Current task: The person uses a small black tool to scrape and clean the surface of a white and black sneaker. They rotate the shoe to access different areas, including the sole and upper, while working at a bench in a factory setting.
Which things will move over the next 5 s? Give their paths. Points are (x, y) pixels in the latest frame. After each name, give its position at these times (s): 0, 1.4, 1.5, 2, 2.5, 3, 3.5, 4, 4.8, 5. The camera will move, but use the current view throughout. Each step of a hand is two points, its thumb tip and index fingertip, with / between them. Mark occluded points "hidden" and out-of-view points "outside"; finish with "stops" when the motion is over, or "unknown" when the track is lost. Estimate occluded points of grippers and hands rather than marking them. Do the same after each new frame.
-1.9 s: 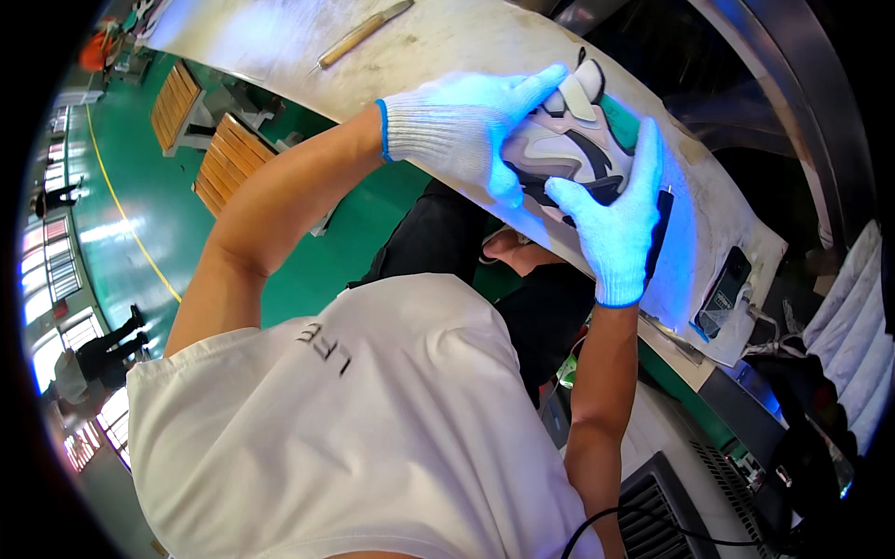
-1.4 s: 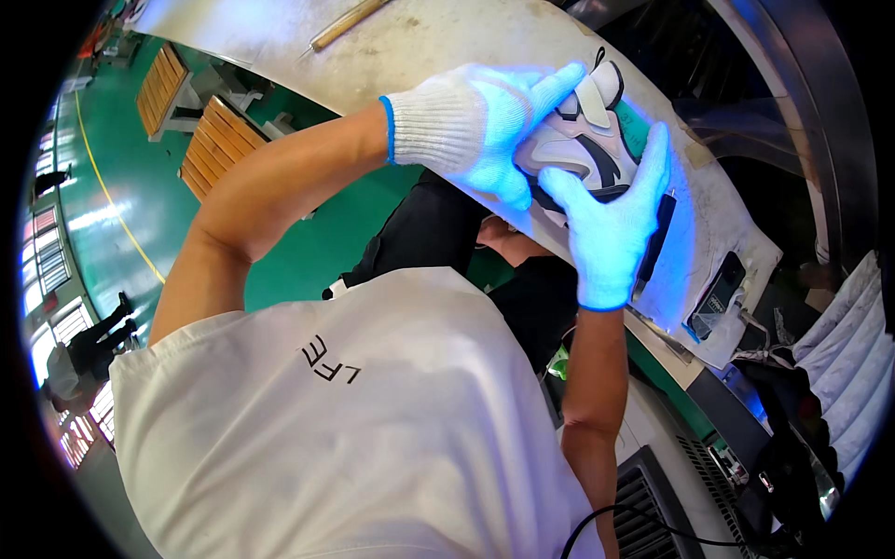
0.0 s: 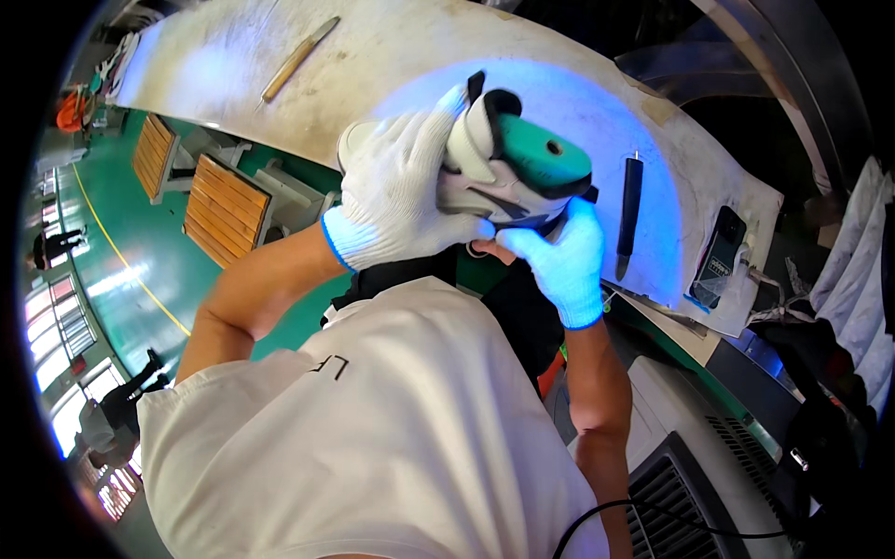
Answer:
white and black sneaker: (489, 170) (468, 193) (464, 182) (465, 192) (487, 227) (489, 223) (501, 215) (499, 225) (487, 201) (510, 181)
black-handled knife: (629, 214) (593, 231) (592, 214) (595, 210) (600, 219) (582, 203) (575, 216) (565, 198) (627, 180) (621, 180)
white knit glove: (566, 263) (547, 262) (555, 249) (558, 243) (579, 250) (581, 233) (583, 235) (579, 224) (640, 196) (646, 202)
white knit glove: (399, 189) (396, 212) (396, 202) (397, 215) (411, 204) (414, 212) (422, 192) (423, 201) (411, 178) (405, 180)
left hand: (469, 213)/(463, 90) (477, 235)/(485, 165) (476, 231)/(481, 152) (459, 238)/(477, 155) (454, 233)/(474, 211) (459, 242)/(462, 225) (462, 231)/(485, 218) (478, 234)/(477, 219) (473, 235)/(516, 176) (501, 207)/(500, 124)
right hand: (504, 235)/(517, 199) (565, 197)/(556, 193) (567, 182)/(557, 181) (570, 174)/(558, 175) (585, 185)/(563, 186) (567, 167)/(539, 173) (577, 165)/(541, 167) (543, 158)/(508, 156) (611, 132)/(616, 146) (626, 154)/(666, 148)

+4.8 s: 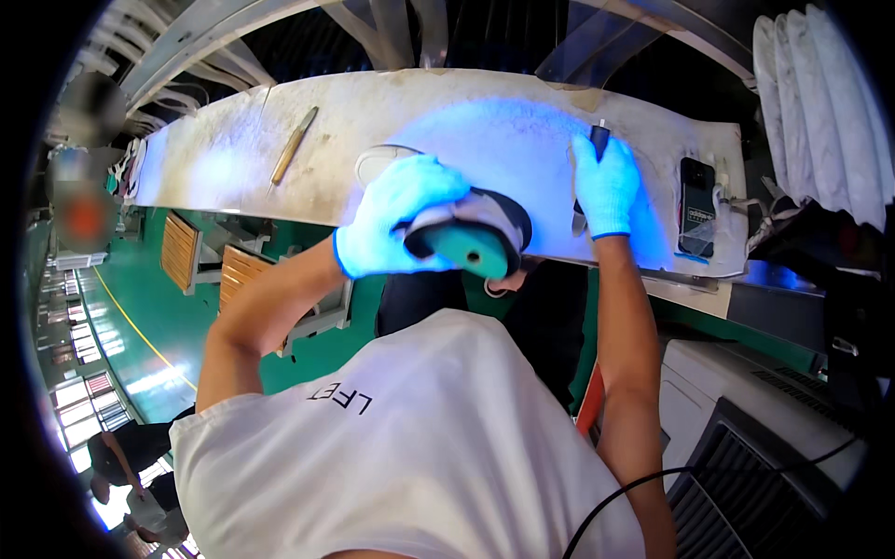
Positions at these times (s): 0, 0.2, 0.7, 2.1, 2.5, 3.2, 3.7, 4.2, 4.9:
white and black sneaker: (454, 221) (467, 200) (410, 255) (448, 194) (458, 197) (443, 233) (410, 244) (452, 210) (448, 221)
white knit glove: (607, 184) (614, 189) (614, 246) (554, 237) (548, 249) (538, 262) (513, 269) (574, 237) (480, 144)
white knit glove: (392, 217) (387, 219) (335, 274) (330, 239) (355, 230) (339, 231) (316, 220) (386, 153) (401, 161)
left hand: (454, 253)/(468, 192) (465, 221)/(447, 158) (381, 236)/(390, 188) (399, 232)/(352, 155) (371, 186)/(367, 170) (382, 194)/(355, 158) (359, 213)/(360, 147) (372, 100)/(413, 114) (390, 116)/(418, 119)
right hand: (559, 138)/(573, 150) (580, 153)/(616, 134) (585, 204)/(592, 164) (502, 217)/(511, 165) (498, 226)/(513, 175) (482, 285)/(497, 222) (486, 253)/(471, 240) (538, 188)/(537, 170) (416, 144)/(427, 156)

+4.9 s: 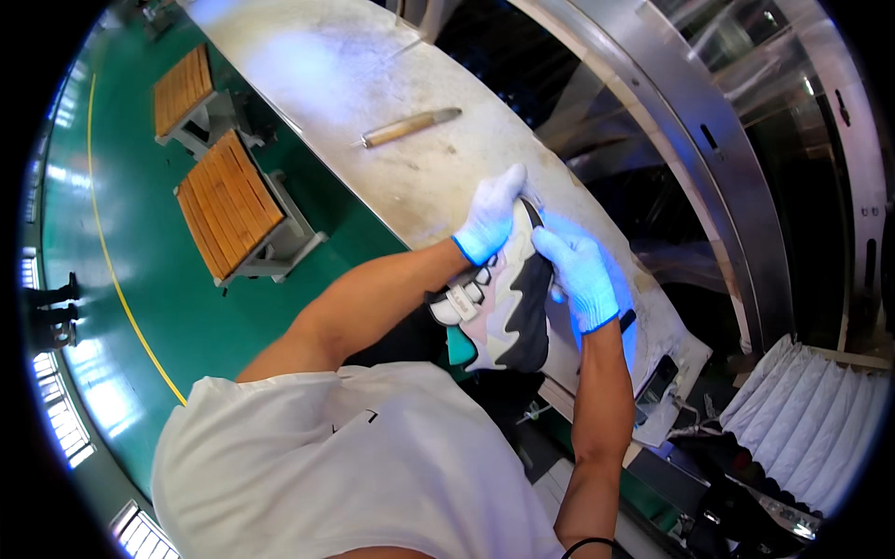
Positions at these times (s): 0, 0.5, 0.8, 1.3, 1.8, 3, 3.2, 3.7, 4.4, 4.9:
white and black sneaker: (501, 300) (538, 290) (494, 391) (522, 441) (558, 452) (819, 248) hidden hidden hidden hidden
white knit glove: (580, 277) (568, 378) (535, 451) (552, 486) (607, 474) (581, 374) (576, 381) (572, 382) (514, 456) (524, 511)
white knit glove: (489, 217) (507, 208) (427, 340) (495, 380) (497, 409) (686, 180) hidden hidden (437, 388) (442, 397)
left hand: (517, 179)/(529, 197) (543, 171)/(530, 182) (491, 352)/(508, 336) (512, 416)/(532, 403) (537, 425)/(540, 410) (796, 190)/(792, 163) unknown
right hand: (536, 234)/(532, 246) (521, 354)/(586, 314) (490, 437)/(537, 410) (529, 472)/(548, 461) (578, 469)/(596, 445) (592, 344)/(612, 343) (584, 350)/(608, 348) (581, 351)/(600, 348) (483, 468)/(525, 385) (512, 535)/(530, 453)

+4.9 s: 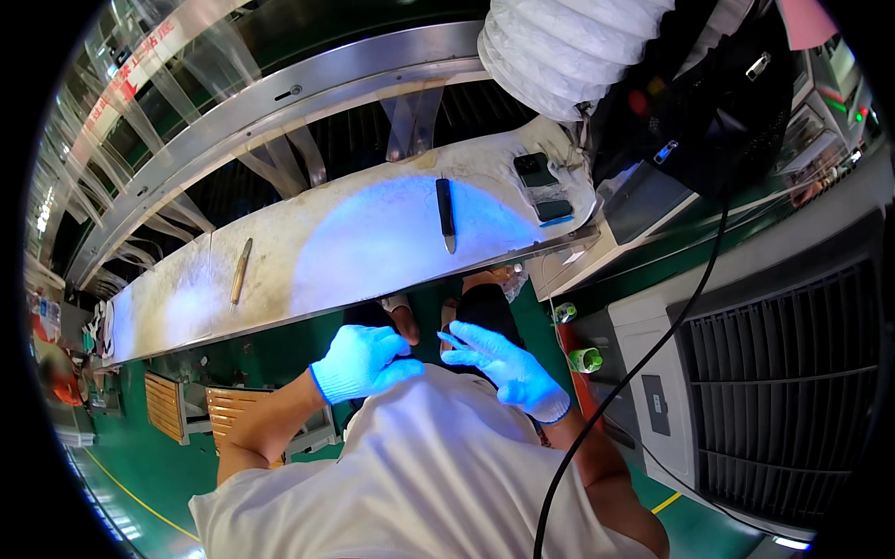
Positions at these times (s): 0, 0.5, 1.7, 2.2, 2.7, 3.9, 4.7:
white knit glove: (506, 369) (514, 381) (499, 375) (519, 388) (511, 368) (359, 237) (373, 222)
white knit glove: (364, 363) (375, 365) (386, 363) (359, 383) (346, 359) (351, 204) (348, 366)
left hand: (422, 370)/(408, 362) (430, 382)/(410, 369) (437, 384)/(427, 365) (403, 389)/(389, 384) (380, 354)/(379, 366) (373, 187)/(368, 193) (341, 351)/(406, 346)
right hand: (506, 397)/(456, 329) (500, 403)/(453, 356) (452, 396)/(429, 351) (477, 409)/(432, 368) (472, 375)/(435, 340) (391, 356)/(379, 331) (421, 412)/(429, 407)

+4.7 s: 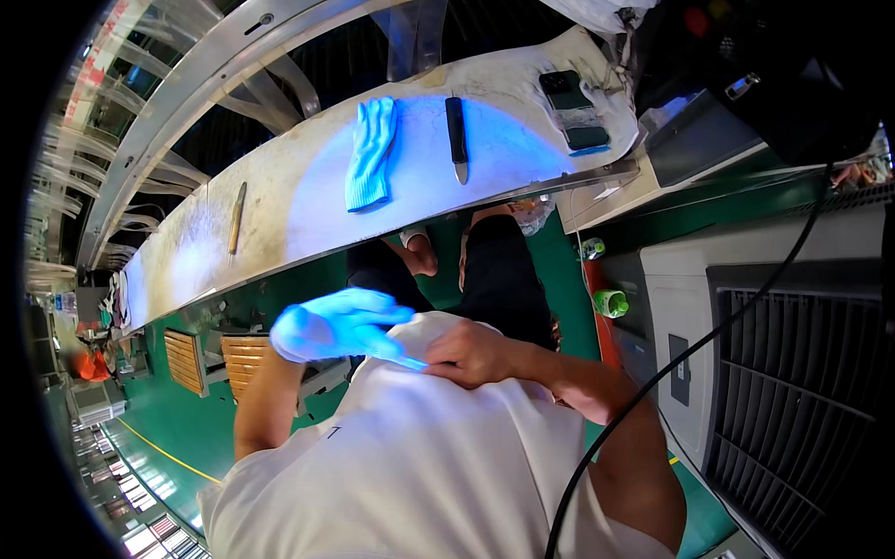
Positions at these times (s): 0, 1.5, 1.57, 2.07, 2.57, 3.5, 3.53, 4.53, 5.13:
white knit glove: (340, 326) (345, 324) (347, 328) (377, 329) (372, 349) (391, 306) (387, 296) (380, 181) (379, 142)
left hand: (325, 315)/(405, 301) (336, 340)/(385, 329) (338, 336)/(388, 327) (377, 356)/(439, 327) (409, 392)/(444, 358) (395, 298)/(430, 286) (390, 278)/(429, 268) (362, 247)/(373, 228) (365, 177)/(364, 160)
right hand: (424, 372)/(435, 365) (411, 369)/(437, 369) (409, 367)/(433, 366) (447, 327)/(462, 334) (423, 355)/(452, 342) (460, 282)/(461, 296) (459, 259)/(458, 271) (345, 112)/(366, 108) (459, 153)/(473, 121)

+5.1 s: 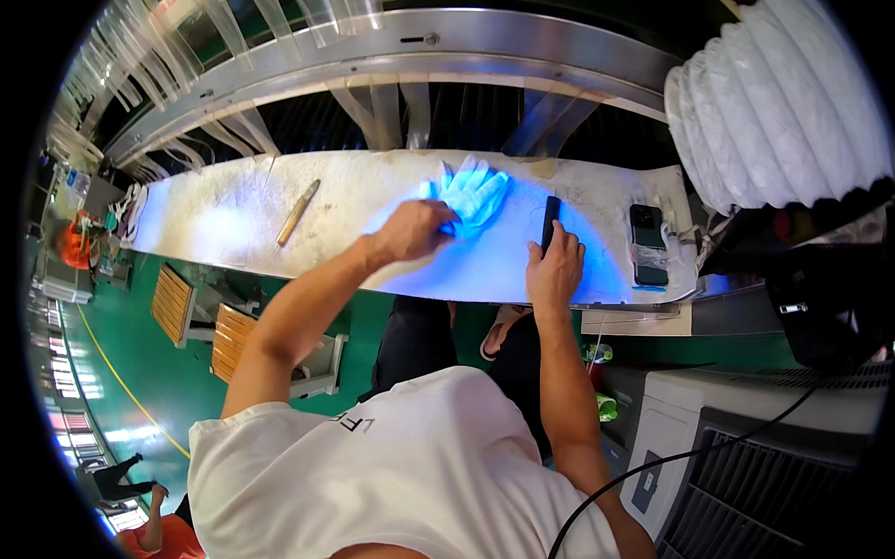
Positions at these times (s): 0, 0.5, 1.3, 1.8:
black-handled knife: (548, 231) (562, 299) (592, 233) (594, 258)
white knit glove: (466, 198) (501, 142) (570, 227) (570, 253)
left hand: (448, 233)/(452, 216) (507, 117)/(513, 98) (578, 294)/(587, 268) (628, 225)/(638, 208)
right hand: (537, 244)/(561, 221) (559, 321)/(578, 302) (594, 245)/(604, 238) (626, 283)/(650, 283)

